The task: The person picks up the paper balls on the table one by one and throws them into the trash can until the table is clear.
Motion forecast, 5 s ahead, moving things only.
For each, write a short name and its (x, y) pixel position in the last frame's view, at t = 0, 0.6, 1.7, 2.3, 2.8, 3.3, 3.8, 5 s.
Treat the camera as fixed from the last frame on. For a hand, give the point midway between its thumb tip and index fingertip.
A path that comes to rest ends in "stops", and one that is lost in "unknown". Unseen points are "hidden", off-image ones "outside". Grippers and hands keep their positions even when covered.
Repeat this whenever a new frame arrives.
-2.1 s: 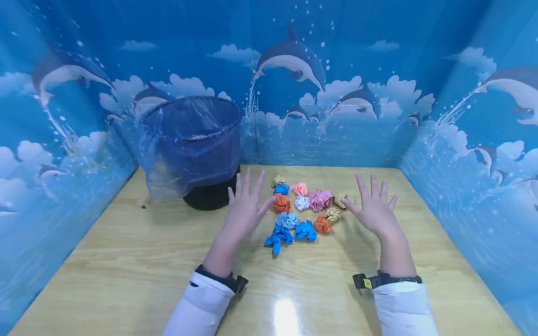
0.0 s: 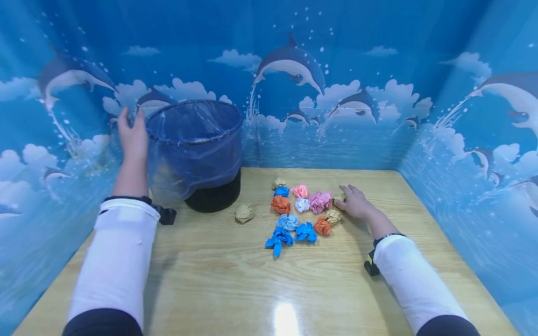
tan crumpled paper ball: (339, 200) (335, 199) (338, 199) (339, 199) (342, 194) (341, 178) (329, 155) (262, 101)
left hand: (129, 107) (139, 118) (146, 124) (150, 124) stops
right hand: (337, 193) (332, 197) (335, 200) (338, 200) (340, 195) (339, 179) (325, 156) (256, 100)

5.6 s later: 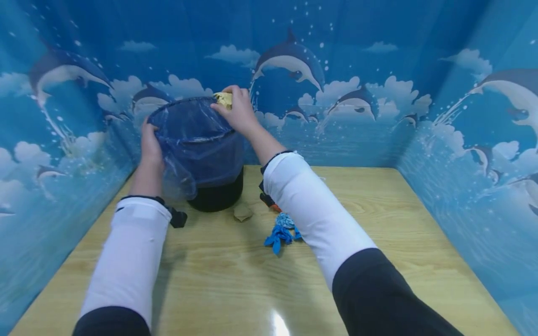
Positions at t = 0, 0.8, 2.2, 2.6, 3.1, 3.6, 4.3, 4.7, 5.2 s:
tan crumpled paper ball: (224, 99) (208, 114) hidden hidden hidden hidden hidden hidden hidden
right hand: (216, 98) (199, 114) unknown

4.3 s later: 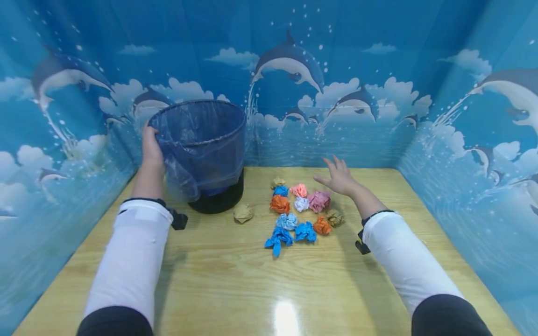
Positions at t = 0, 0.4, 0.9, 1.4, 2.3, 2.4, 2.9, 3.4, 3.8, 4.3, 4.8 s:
right hand: (318, 168) (314, 178) (313, 188) (309, 194) (308, 201) (308, 203) (308, 204) (310, 204) stops

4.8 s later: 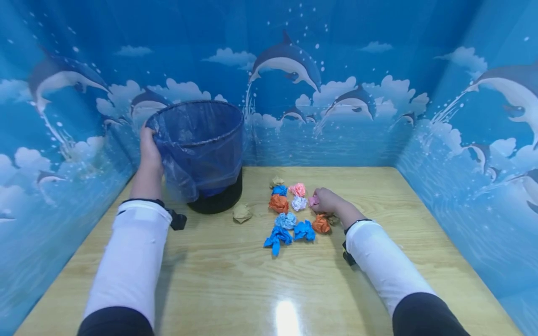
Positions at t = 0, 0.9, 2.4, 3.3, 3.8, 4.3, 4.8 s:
pink crumpled paper ball: (314, 201) (318, 189) (296, 132) (260, 107) (226, 108) (215, 111) (211, 114)
right hand: (312, 204) (317, 191) (293, 132) (255, 106) (223, 106) (210, 110) (206, 113)

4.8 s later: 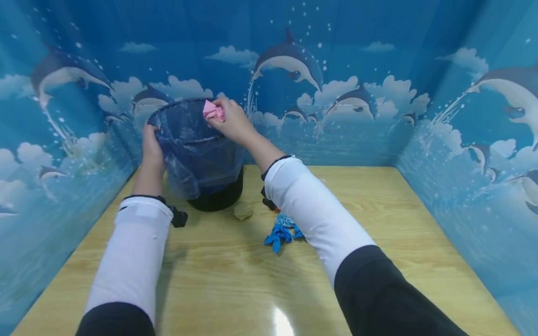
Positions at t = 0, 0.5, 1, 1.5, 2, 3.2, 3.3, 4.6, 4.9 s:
pink crumpled paper ball: (213, 112) (211, 124) (219, 185) stops

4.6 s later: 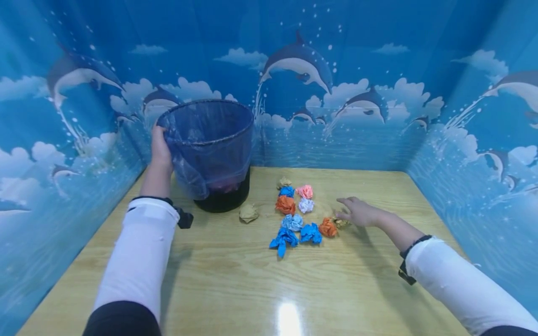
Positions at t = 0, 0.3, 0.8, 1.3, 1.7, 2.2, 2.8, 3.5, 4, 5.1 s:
tan crumpled paper ball: (340, 221) (340, 221) (339, 221) (339, 223) (338, 223) (337, 223) (338, 222) (339, 214) (337, 197) (320, 154)
right hand: (335, 207) (333, 214) (332, 224) (333, 227) (332, 228) (332, 227) (333, 227) (333, 216) (329, 198) (309, 156)

